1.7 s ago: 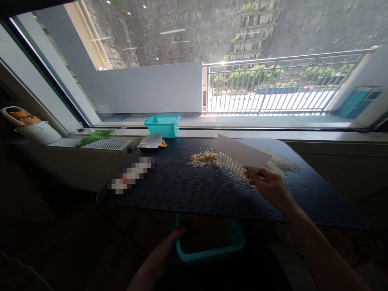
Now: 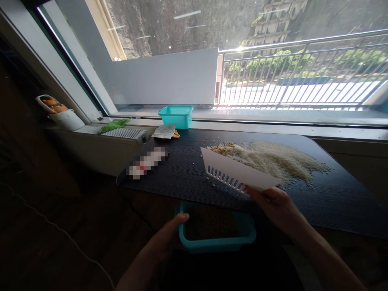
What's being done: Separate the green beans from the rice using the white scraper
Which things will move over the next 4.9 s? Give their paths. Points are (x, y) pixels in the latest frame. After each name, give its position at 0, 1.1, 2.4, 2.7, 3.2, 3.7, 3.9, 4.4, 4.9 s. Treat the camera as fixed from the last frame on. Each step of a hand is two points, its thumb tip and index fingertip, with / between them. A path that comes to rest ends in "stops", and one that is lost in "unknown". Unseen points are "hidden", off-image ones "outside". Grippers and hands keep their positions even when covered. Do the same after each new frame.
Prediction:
white slotted scraper: (235, 174) (260, 161) (247, 172) (219, 187) (229, 193) (247, 151) (243, 152) (239, 154) (240, 156)
right hand: (248, 187)/(242, 188) (267, 178)/(263, 178) (257, 191)/(252, 191) (235, 196)/(229, 196) (247, 199)/(241, 198) (256, 164)/(253, 164) (253, 164)/(251, 164) (252, 165)/(249, 166) (250, 168)/(248, 170)

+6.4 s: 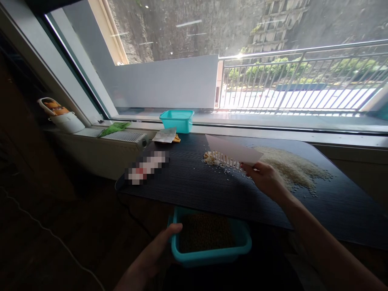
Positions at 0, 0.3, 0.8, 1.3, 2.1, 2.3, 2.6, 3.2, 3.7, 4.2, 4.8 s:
white slotted scraper: (232, 151) (231, 154) (232, 160) (262, 184) (226, 174) (238, 161) (233, 163) (224, 165) (232, 187) (250, 157) (245, 161)
teal plastic tub with green beans: (210, 236) (210, 236) (211, 236) (210, 234) (191, 233) (204, 236) (205, 236) (201, 232) (207, 235) (209, 237) (209, 237)
left hand: (181, 222)/(189, 225) (181, 223)/(189, 226) (180, 221)/(189, 225) (180, 220)/(188, 225) (161, 224)/(172, 228) (172, 224)/(183, 228) (175, 223)/(185, 229) (172, 221)/(182, 224) (176, 222)/(185, 228) (178, 224)/(187, 229) (179, 223)/(188, 227)
right hand: (242, 165)/(241, 168) (241, 167)/(240, 169) (244, 173)/(242, 173) (271, 204)/(268, 204) (237, 190)/(234, 191) (247, 177)/(246, 179) (244, 177)/(242, 180) (236, 178)/(233, 180) (248, 200)/(246, 203) (258, 172)/(256, 173) (257, 175)/(254, 177)

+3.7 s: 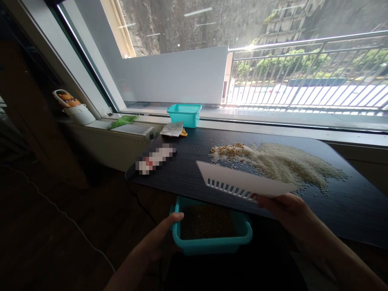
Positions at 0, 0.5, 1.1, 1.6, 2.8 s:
white slotted scraper: (239, 182) (259, 153) (254, 157) (240, 151) (246, 170)
right hand: (256, 196)/(253, 199) (267, 169)/(265, 170) (265, 172)/(262, 174) (252, 162)/(250, 165) (260, 185)/(259, 190)

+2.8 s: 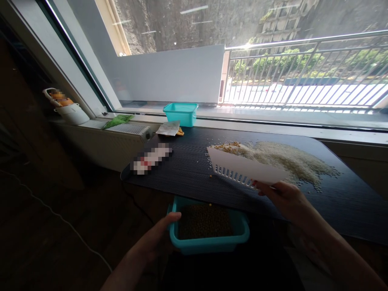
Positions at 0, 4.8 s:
white slotted scraper: (242, 168) (242, 141)
right hand: (256, 183)/(255, 188) (254, 153)/(251, 156)

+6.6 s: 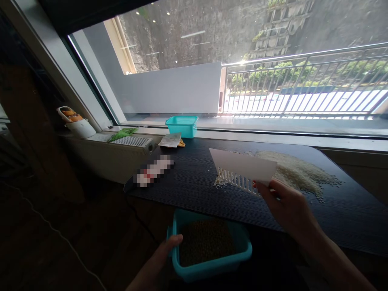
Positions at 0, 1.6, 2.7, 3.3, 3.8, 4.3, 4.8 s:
white slotted scraper: (242, 169) (245, 163) (213, 166) (201, 188) (225, 174) (189, 203) (239, 172)
teal plastic tub with green beans: (210, 244) (196, 238) (192, 233) (184, 231) (189, 232) (185, 234) (202, 242)
left hand: (182, 232)/(193, 238) (171, 231)/(178, 233) (167, 225)/(173, 225) (158, 225)/(164, 224) (162, 226)/(169, 226) (158, 228)/(166, 227) (174, 231)/(181, 229)
right hand: (257, 184)/(255, 190) (255, 180)/(251, 181) (227, 179)/(225, 180) (218, 198)/(216, 200) (237, 190)/(236, 193) (209, 212)/(200, 208) (251, 190)/(249, 190)

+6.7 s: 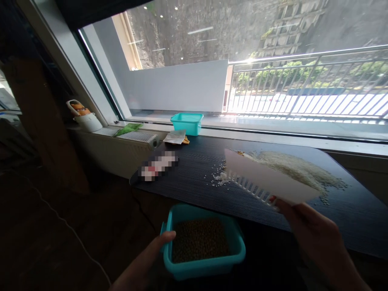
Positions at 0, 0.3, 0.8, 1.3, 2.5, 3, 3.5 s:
white slotted scraper: (266, 179) (275, 172) (267, 168) (268, 174) (258, 175) (253, 179) (239, 184)
teal plastic tub with green beans: (203, 241) (230, 251) (232, 249) (235, 249) (244, 252) (237, 247) (226, 242)
left hand: (173, 230)/(183, 234) (197, 233)/(206, 237) (199, 230)/(204, 234) (201, 227)/(207, 231) (209, 229)/(216, 233) (204, 226)/(211, 230) (197, 224)/(205, 228)
right hand: (274, 204)/(269, 197) (286, 189)/(282, 186) (279, 185)/(274, 186) (285, 191)/(281, 193) (274, 193)/(269, 193) (270, 196)/(265, 196) (251, 204)/(245, 201)

